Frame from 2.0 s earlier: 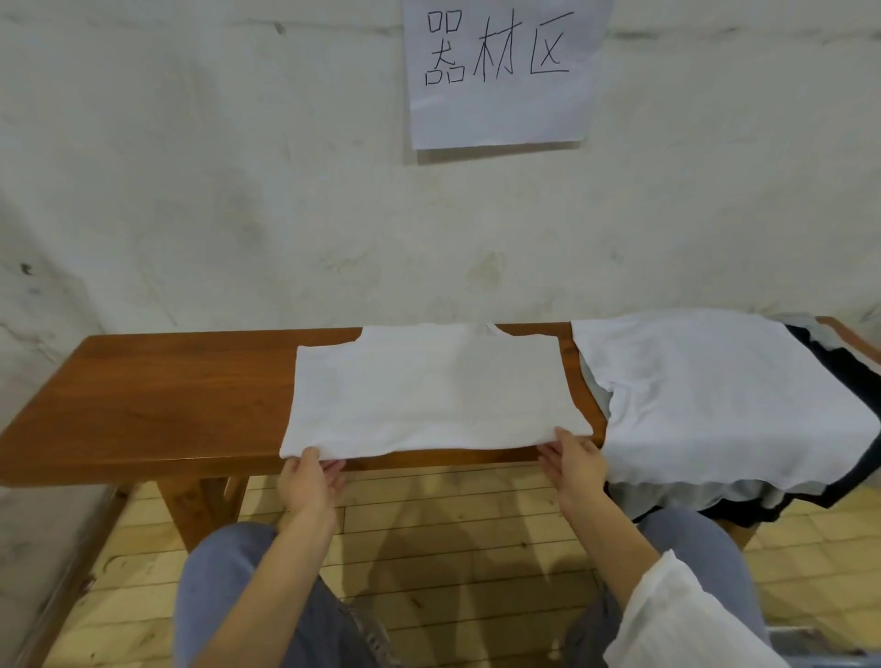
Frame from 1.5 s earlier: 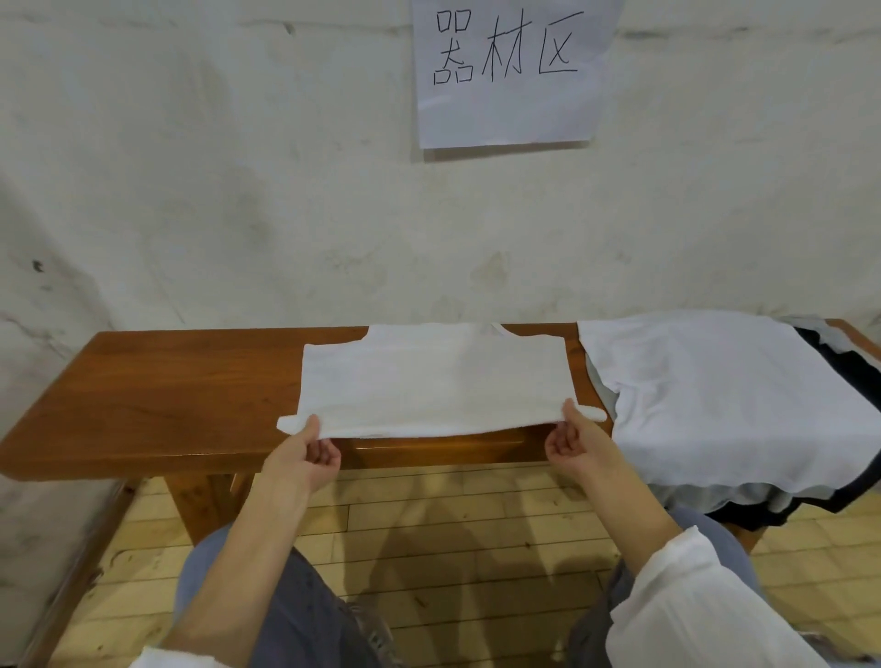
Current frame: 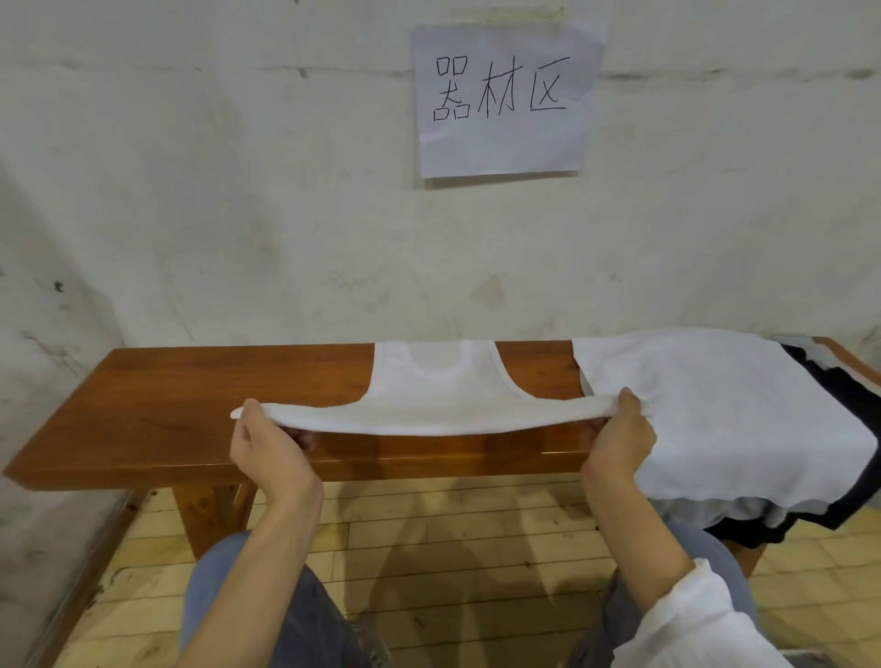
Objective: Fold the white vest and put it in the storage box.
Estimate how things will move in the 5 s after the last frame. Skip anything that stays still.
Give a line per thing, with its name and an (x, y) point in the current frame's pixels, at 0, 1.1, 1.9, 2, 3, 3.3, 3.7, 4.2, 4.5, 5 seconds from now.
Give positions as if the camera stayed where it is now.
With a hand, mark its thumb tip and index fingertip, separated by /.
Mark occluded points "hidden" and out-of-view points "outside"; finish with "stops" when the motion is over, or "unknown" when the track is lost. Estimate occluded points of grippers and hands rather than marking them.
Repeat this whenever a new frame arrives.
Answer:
white vest: (438, 402) (433, 375) (438, 380) (440, 393) (448, 408) (448, 411) (453, 413) (452, 420) (452, 428) (453, 437)
left hand: (254, 401)/(275, 406) (206, 358)/(233, 361) (312, 325)/(329, 325) (329, 335)/(343, 341) (431, 392)/(437, 382) (411, 394)/(411, 380) (439, 394)/(436, 366) (444, 459)/(423, 396) (438, 470)/(420, 429) (406, 430)/(392, 427)
right hand: (627, 389)/(614, 390) (675, 341)/(655, 336) (554, 303)/(527, 317) (525, 323)/(520, 335) (453, 397)/(487, 381) (457, 407)/(467, 372) (477, 407)/(490, 371) (475, 461)/(479, 404) (484, 458)/(481, 406) (504, 427)/(515, 434)

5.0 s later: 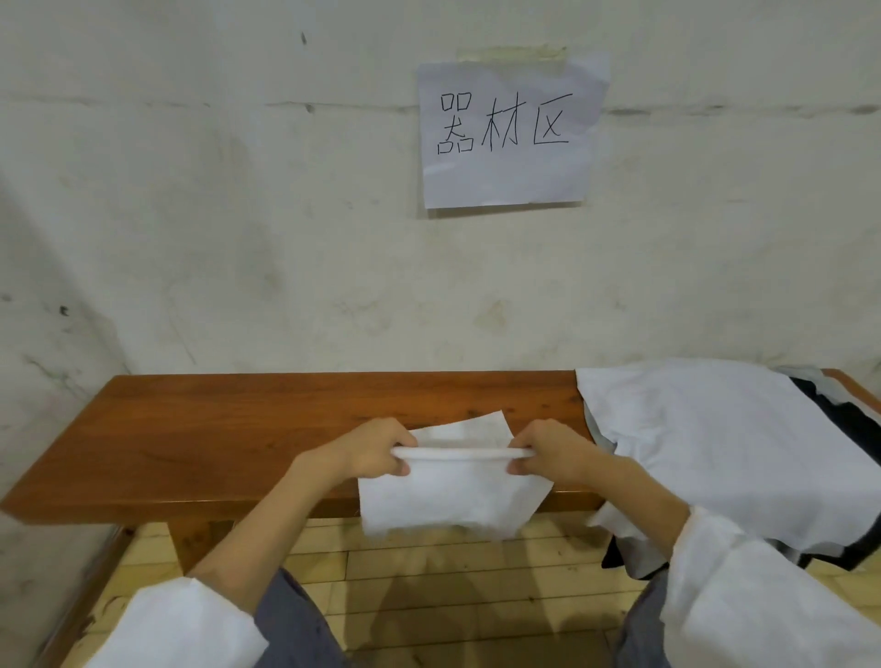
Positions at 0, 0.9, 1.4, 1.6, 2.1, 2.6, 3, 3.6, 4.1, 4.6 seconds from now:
white vest: (454, 478) (447, 423) (443, 435) (444, 438) (442, 435) (441, 426) (445, 424) (443, 431) (450, 433) (694, 522)
left hand: (406, 469)/(391, 467) (386, 463)/(415, 434) (387, 444)/(396, 448) (374, 390)/(366, 385) (368, 384)/(372, 383) (439, 413)/(429, 388) (434, 417)/(420, 394) (396, 437)/(385, 442) (414, 453)/(420, 428) (634, 516)/(645, 436)
right hand: (506, 467)/(517, 474) (512, 456)/(501, 454) (511, 453)/(500, 450) (504, 397)/(503, 391) (490, 362)/(493, 367) (464, 387)/(468, 374) (449, 419)/(466, 392) (496, 426)/(523, 422) (516, 440)/(509, 421) (769, 525)/(775, 486)

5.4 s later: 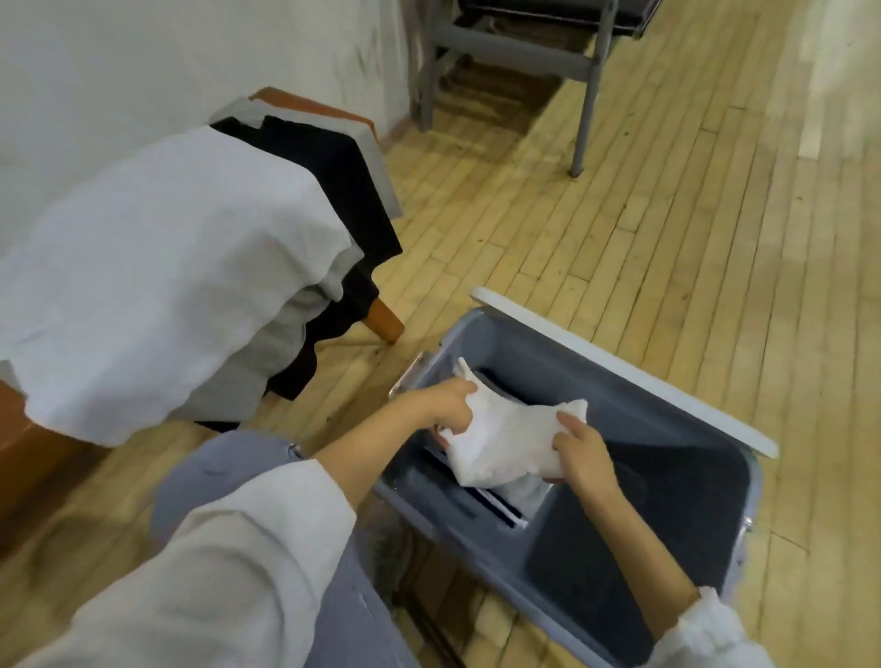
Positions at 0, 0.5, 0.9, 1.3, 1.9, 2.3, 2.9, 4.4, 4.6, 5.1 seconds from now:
white vest: (509, 435) (514, 402) (506, 434) (498, 439) (499, 434) (461, 437) hidden hidden hidden hidden
white vest: (165, 282) (165, 282) (165, 282) (165, 282) (165, 282) (165, 282) (174, 264) outside outside outside
left hand: (451, 421)/(474, 378) (468, 397)/(489, 366) (447, 417)/(461, 389) (474, 456)/(457, 406) (464, 412)/(468, 376) (443, 344)/(443, 334) outside/(2, 348) outside outside outside
right hand: (559, 435)/(557, 408) (533, 429)/(549, 401) (538, 478)/(557, 450) (512, 422)/(545, 411) (518, 399)/(514, 406) (451, 336)/(444, 361) (37, 315)/(51, 332) outside outside outside

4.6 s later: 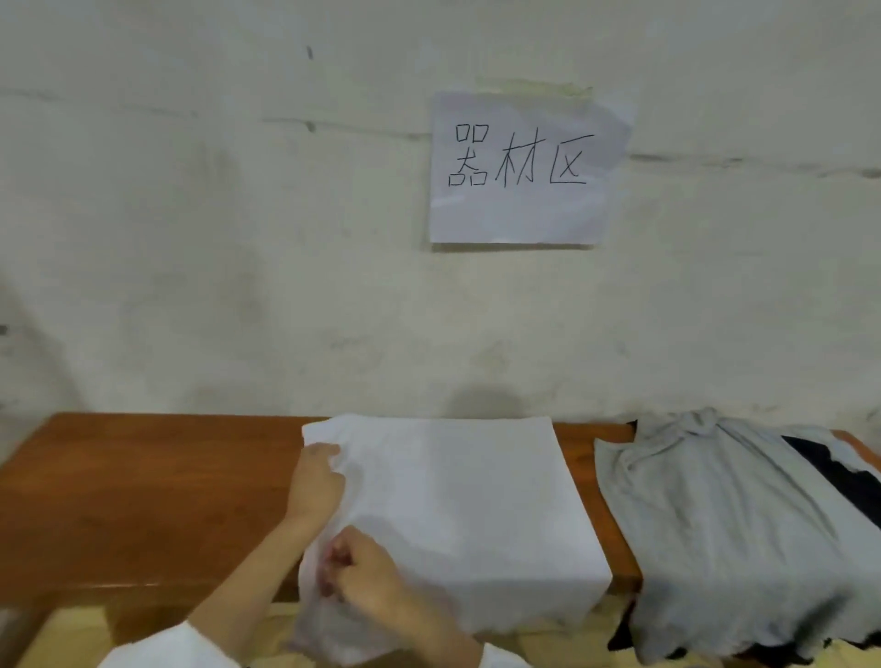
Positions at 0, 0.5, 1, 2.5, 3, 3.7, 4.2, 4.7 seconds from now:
white vest: (452, 530) (454, 522) (436, 528) (429, 517) (429, 527) (433, 545) (436, 512) (443, 515)
left hand: (334, 473)/(336, 449) (400, 488)/(379, 488) (348, 515)/(336, 513) (326, 645)/(328, 659) (332, 643)/(312, 632) (309, 625)/(308, 640) (258, 522)/(261, 501) (264, 495)/(264, 497)
right hand: (331, 567)/(320, 565) (506, 515)/(524, 471) (490, 527)/(526, 508) (562, 649)/(567, 654) (545, 657)/(556, 646) (578, 621)/(580, 639) (614, 526)/(603, 508) (623, 499)/(624, 524)

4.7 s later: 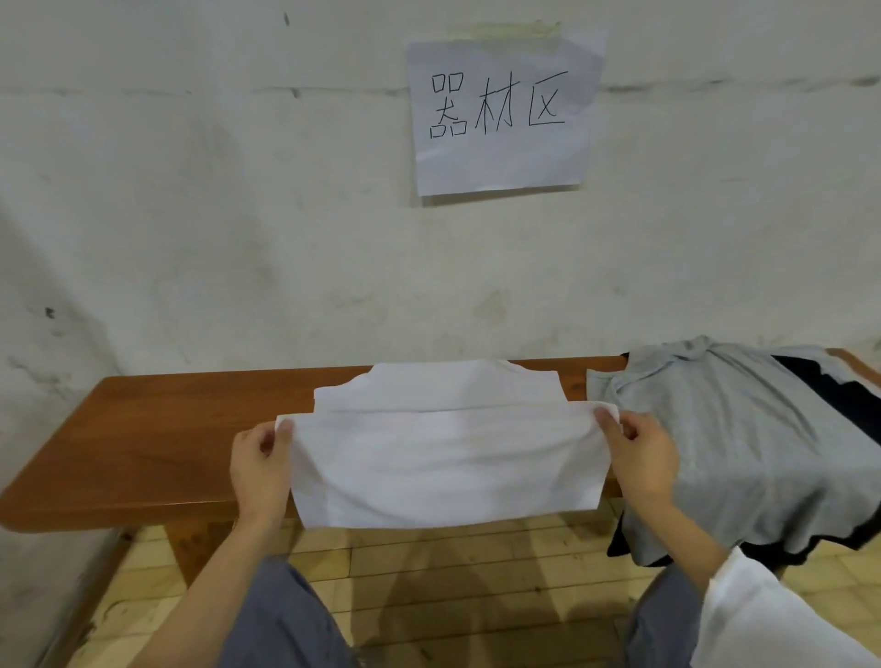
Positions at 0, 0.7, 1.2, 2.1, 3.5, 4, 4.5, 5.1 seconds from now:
left hand: (284, 421)/(285, 426) (309, 381)/(311, 390) (346, 386)/(329, 374) (382, 537)/(387, 531) (229, 422)/(254, 417) (215, 420)/(249, 419) (287, 367)/(312, 368) (414, 408)/(409, 381)
right hand: (604, 410)/(606, 432) (568, 365)/(577, 389) (546, 366)/(557, 360) (510, 501)/(509, 515) (692, 390)/(661, 395) (706, 377)/(677, 381) (602, 332)/(578, 345) (470, 412)/(497, 385)

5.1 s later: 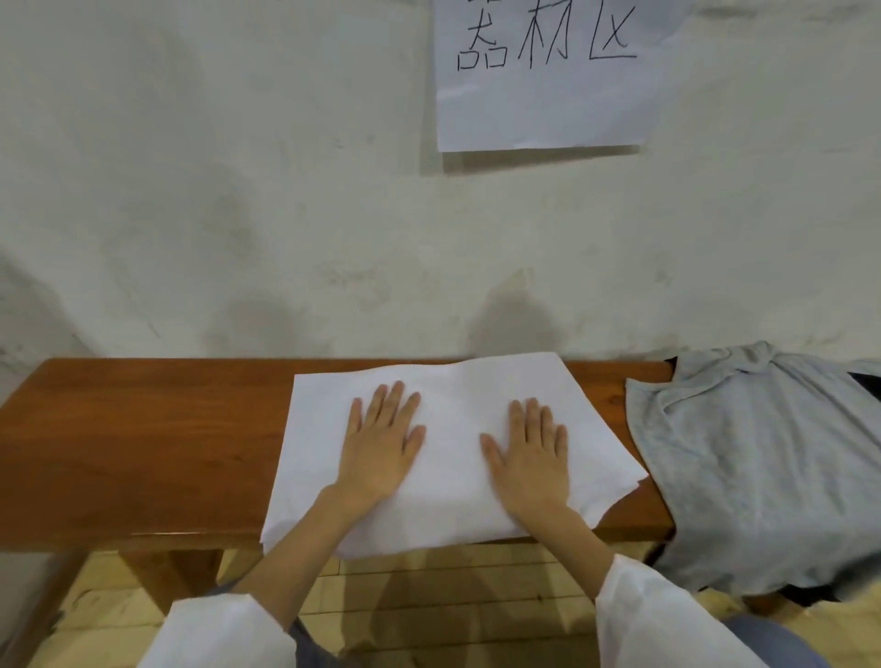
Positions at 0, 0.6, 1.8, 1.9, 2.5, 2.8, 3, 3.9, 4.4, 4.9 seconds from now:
white vest: (447, 455) (458, 463) (469, 477) (470, 480) (470, 497) (480, 532) (487, 554) (471, 461) stops
left hand: (421, 426)/(415, 385) (427, 438)/(412, 437) (470, 494)/(457, 433) (470, 512)/(452, 442) (447, 528)/(454, 467) (428, 531)/(400, 525) (434, 501)/(404, 492) (397, 547)/(425, 490) (392, 395)/(387, 383) (377, 375)/(386, 369)
right hand: (487, 430)/(521, 395) (496, 433)/(529, 401) (508, 488)/(501, 430) (502, 510)/(501, 441) (509, 543)/(503, 465) (542, 519)/(589, 538) (558, 488)/(584, 501) (544, 503)/(526, 485) (527, 390)/(536, 379) (537, 359)/(538, 357)

